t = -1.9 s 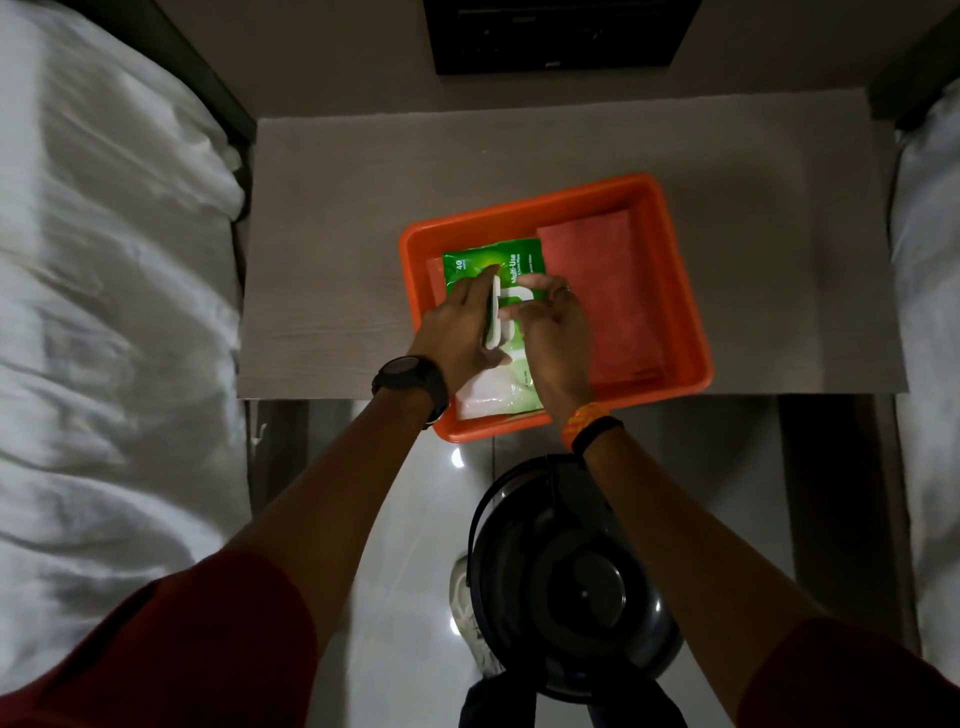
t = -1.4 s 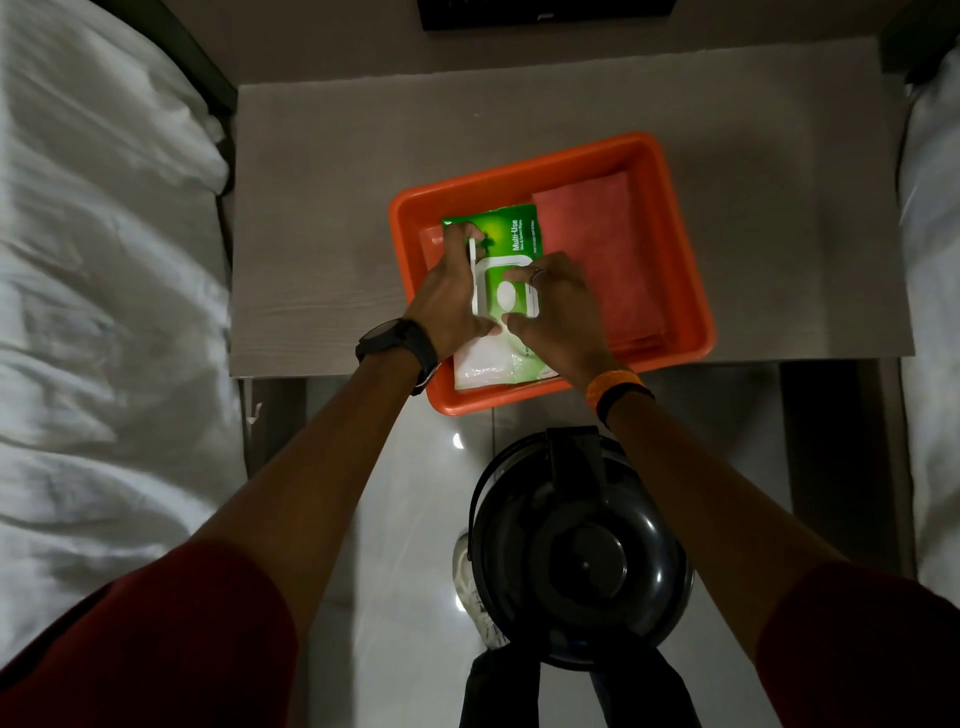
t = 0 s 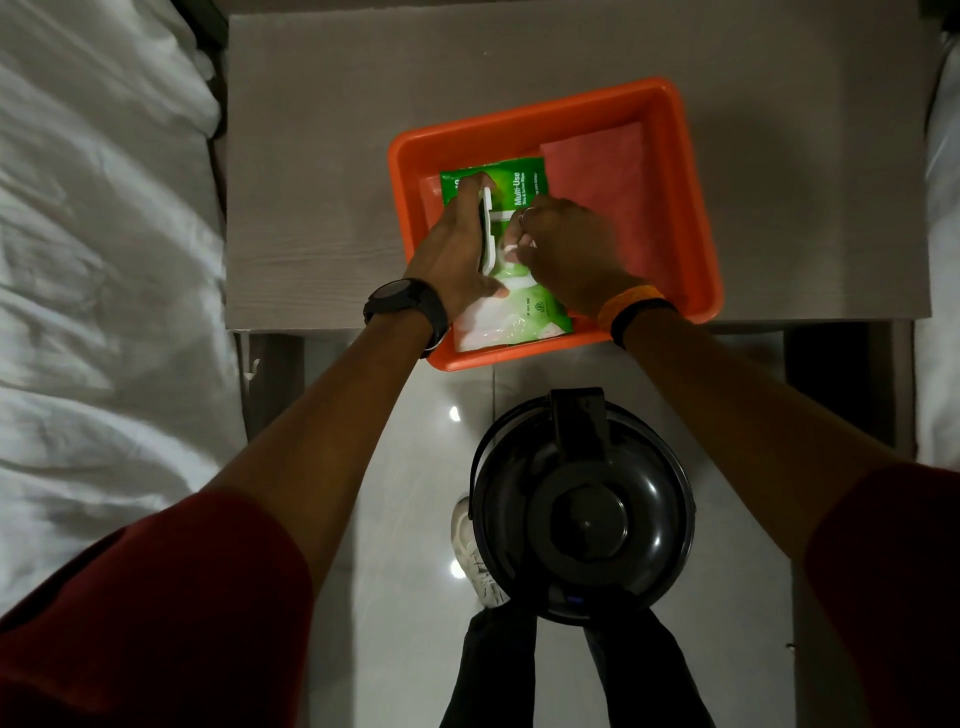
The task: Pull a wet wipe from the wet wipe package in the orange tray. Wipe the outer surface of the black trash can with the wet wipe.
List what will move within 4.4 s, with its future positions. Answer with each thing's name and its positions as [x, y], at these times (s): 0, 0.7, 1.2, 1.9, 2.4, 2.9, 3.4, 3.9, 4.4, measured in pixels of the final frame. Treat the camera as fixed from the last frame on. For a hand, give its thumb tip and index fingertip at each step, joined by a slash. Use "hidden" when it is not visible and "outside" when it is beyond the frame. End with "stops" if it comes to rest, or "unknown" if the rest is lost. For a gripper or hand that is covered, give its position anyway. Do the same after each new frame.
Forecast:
green wet wipe package: [504, 254] [503, 247] [503, 245] [479, 250] stops
white wet wipe: [511, 249] [601, 201] [607, 255] [685, 486] [770, 531] [754, 523] [631, 496] [625, 464] [636, 515]
black pedal trash can: [582, 510] [582, 510] [582, 510] [582, 510] [578, 506] [561, 520] [584, 510] [582, 519] [578, 539]
left hand: [512, 296]/[488, 192] [494, 284]/[501, 210] [503, 293]/[524, 243] [665, 437]/[660, 401] [698, 510]/[709, 469] [677, 575]/[659, 536] [586, 510]/[581, 518] [607, 546]/[596, 531] [629, 510]/[599, 513]
right hand: [512, 249]/[511, 246] [636, 202]/[639, 198] [642, 260]/[644, 257] [678, 466]/[669, 452] [787, 544]/[795, 540] [773, 536]/[769, 523] [628, 523]/[632, 480] [624, 485]/[621, 449] [639, 549]/[645, 506]

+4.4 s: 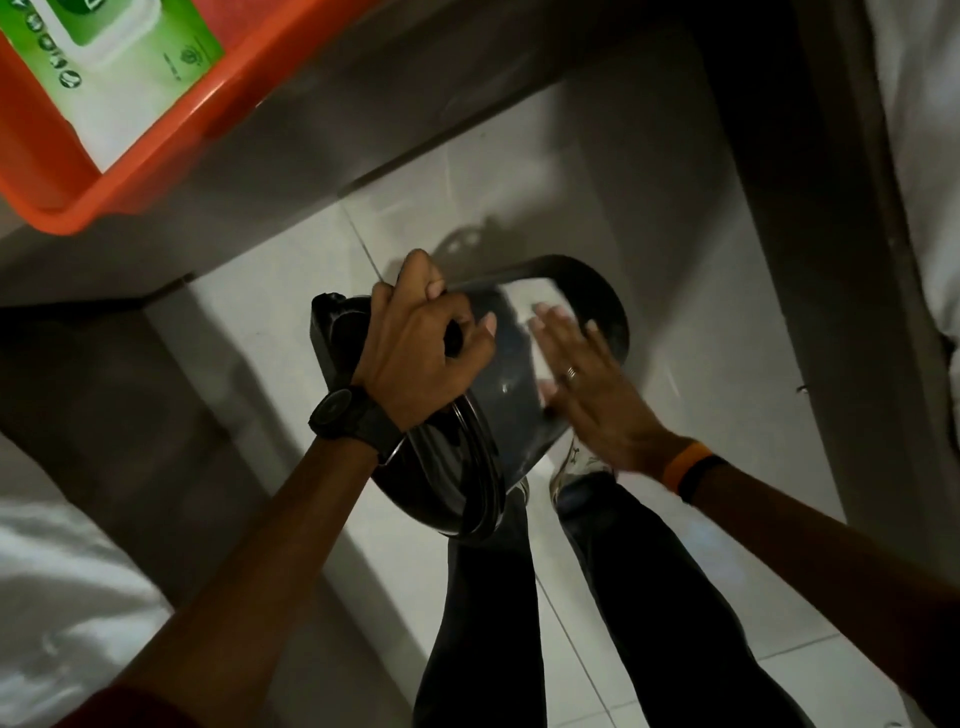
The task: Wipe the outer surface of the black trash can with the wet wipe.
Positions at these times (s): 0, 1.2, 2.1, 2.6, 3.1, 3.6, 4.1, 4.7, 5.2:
white wet wipe: [538, 323] hidden [596, 290] [592, 273] [600, 272] [579, 344] [570, 291] [576, 310] [557, 235]
black pedal trash can: [477, 383] [488, 352] [503, 368] [478, 355] [480, 351] [485, 355] [485, 327] [481, 307] [450, 311]
left hand: [487, 315]/[463, 339] [486, 198]/[471, 236] [576, 288]/[549, 305] [520, 245]/[495, 277] [578, 280]/[558, 283] [540, 259]/[508, 294] [476, 190]/[446, 261] [384, 110]/[392, 186] [537, 272]/[502, 319]
right hand: [554, 360]/[549, 307] [617, 305]/[622, 268] [602, 327]/[589, 288] [591, 279]/[587, 250] [608, 291]/[601, 267] [595, 378]/[580, 339] [552, 369]/[538, 314] [559, 359]/[548, 327] [553, 256]/[560, 215]

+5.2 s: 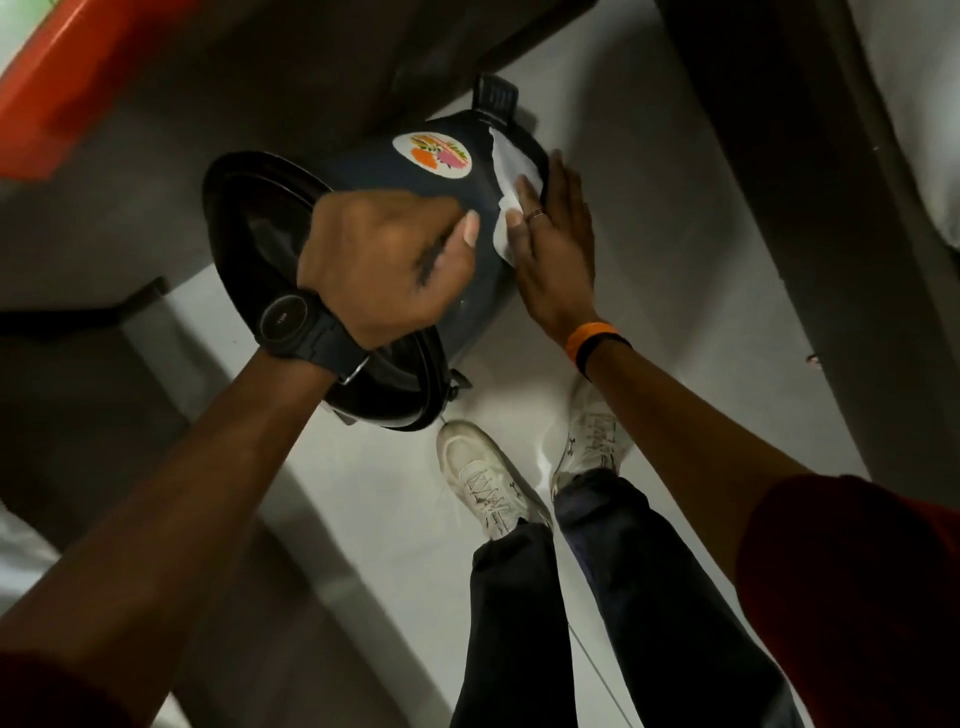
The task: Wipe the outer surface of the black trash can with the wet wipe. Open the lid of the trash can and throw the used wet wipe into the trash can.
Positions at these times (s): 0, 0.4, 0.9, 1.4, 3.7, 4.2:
white wet wipe: [513, 192] [561, 211] [565, 244] [564, 238] [630, 295] [641, 406]
black pedal trash can: [387, 263] [395, 296] [412, 317] [419, 306] [456, 312] [370, 350]
left hand: [463, 194]/[432, 253] [441, 177]/[405, 252] [444, 142]/[411, 234] [499, 110]/[452, 202] [562, 537]/[542, 516] [183, 514]/[260, 518]
right hand: [510, 214]/[515, 172] [511, 246]/[508, 199] [557, 251]/[579, 230] [558, 264]/[564, 244] [648, 302]/[627, 313] [657, 411]/[635, 386]

